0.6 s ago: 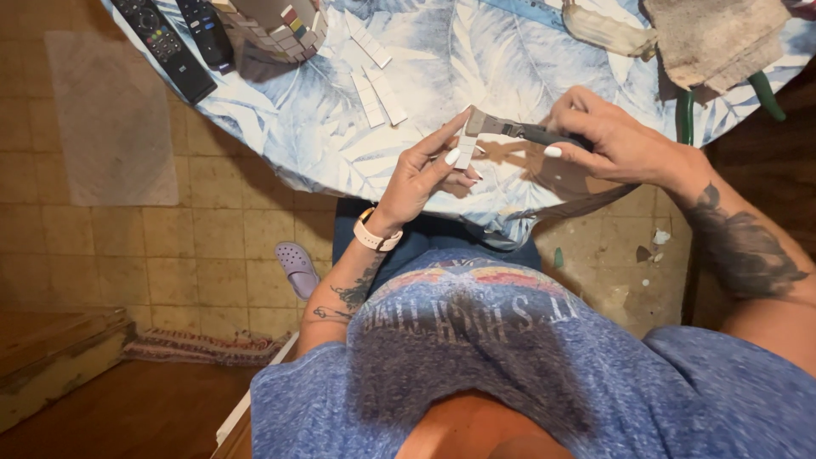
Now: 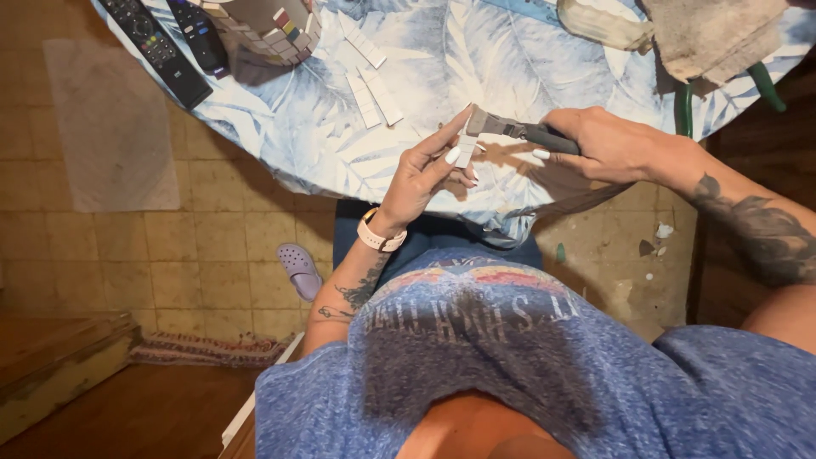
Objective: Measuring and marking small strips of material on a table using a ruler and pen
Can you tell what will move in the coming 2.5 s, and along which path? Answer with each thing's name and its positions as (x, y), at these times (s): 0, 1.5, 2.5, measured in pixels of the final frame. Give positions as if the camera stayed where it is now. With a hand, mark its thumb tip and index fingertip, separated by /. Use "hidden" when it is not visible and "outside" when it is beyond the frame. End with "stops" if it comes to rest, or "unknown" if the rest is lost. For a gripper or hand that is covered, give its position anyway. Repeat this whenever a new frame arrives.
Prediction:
white marked tile strip: (467, 145) (460, 125) (452, 124)
dark-handled tile nippers: (528, 131) (599, 2) outside
left hand: (458, 161)/(465, 114) (462, 156)/(451, 96) (452, 148)/(438, 97)
right hand: (550, 156)/(565, 152) (588, 14)/(613, 39) (580, 26)/(582, 21)

